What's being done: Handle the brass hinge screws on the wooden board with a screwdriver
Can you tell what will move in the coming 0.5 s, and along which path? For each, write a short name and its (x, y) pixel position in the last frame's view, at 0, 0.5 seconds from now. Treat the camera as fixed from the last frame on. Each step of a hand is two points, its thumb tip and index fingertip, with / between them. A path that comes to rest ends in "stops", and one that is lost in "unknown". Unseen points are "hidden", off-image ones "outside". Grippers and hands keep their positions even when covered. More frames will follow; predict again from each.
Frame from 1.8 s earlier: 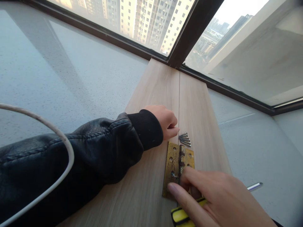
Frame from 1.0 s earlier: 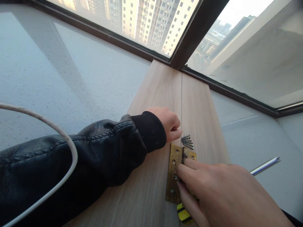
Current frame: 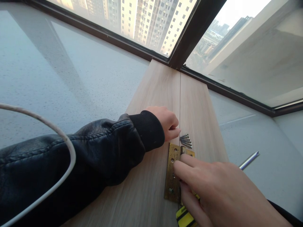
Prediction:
yellow and black screwdriver: (188, 216) (218, 188)
metal screw: (175, 177) (191, 160)
right hand: (190, 180)/(186, 188) (198, 157)/(198, 159)

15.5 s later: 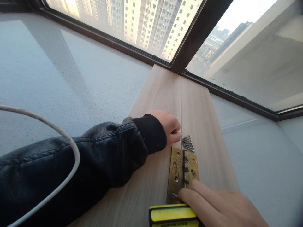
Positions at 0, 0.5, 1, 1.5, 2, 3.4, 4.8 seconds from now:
yellow and black screwdriver: hidden hidden hidden (198, 127) (204, 127) (206, 134) (207, 137)
left hand: (180, 135)/(167, 137) (180, 135)/(171, 135) (183, 138)/(181, 134) (182, 135)/(177, 134) (182, 138)/(182, 136) (183, 140)/(180, 141) (183, 148)/(181, 148)

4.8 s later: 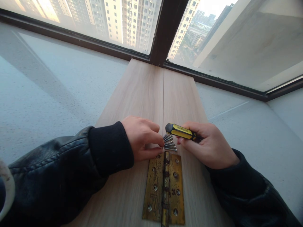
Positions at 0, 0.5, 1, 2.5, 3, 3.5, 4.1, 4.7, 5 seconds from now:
yellow and black screwdriver: (187, 134) (187, 134) (186, 137) (188, 137) (190, 138) (189, 138) (187, 142) (193, 140) (191, 142)
left hand: (162, 150)/(162, 149) (162, 150)/(163, 149) (161, 149)/(160, 146) (162, 152)/(168, 146) (163, 153)/(165, 148) (163, 151)/(162, 149) (165, 157)/(160, 154) (164, 152)/(160, 149) (164, 154)/(159, 152)
right hand: (181, 136)/(179, 141) (180, 137)/(179, 142) (179, 140)/(178, 144) (183, 139)/(179, 142) (183, 140)/(181, 145) (183, 141)/(179, 145) (182, 145)/(177, 148) (187, 142)/(183, 148) (186, 146)/(183, 151)

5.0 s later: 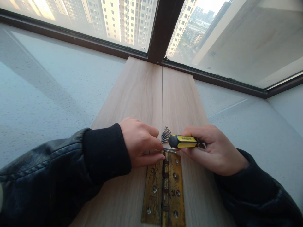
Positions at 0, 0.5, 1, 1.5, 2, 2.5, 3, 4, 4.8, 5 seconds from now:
metal screw: (170, 151) (170, 151) (170, 151) (170, 151) (169, 150) (165, 147) stops
metal screw: (169, 149) (167, 147) (165, 144) (165, 143) (165, 143) (165, 143) (165, 143) (165, 143) hidden hidden
left hand: (163, 155)/(158, 153) (163, 152)/(157, 151) (162, 152)/(154, 151) (162, 157)/(160, 154) (163, 155)/(158, 152) (163, 147)/(151, 148) (161, 147)/(152, 146) (159, 143)/(154, 145) (160, 144)/(154, 144) (159, 143)/(151, 145)
right hand: (186, 146)/(183, 151) (182, 144)/(180, 149) (182, 146)/(179, 150) (187, 145)/(184, 150) (181, 146)/(181, 151) (183, 147)/(181, 152) (184, 148)/(180, 152) (187, 142)/(182, 146) (180, 150)/(177, 154) (180, 147)/(177, 150)

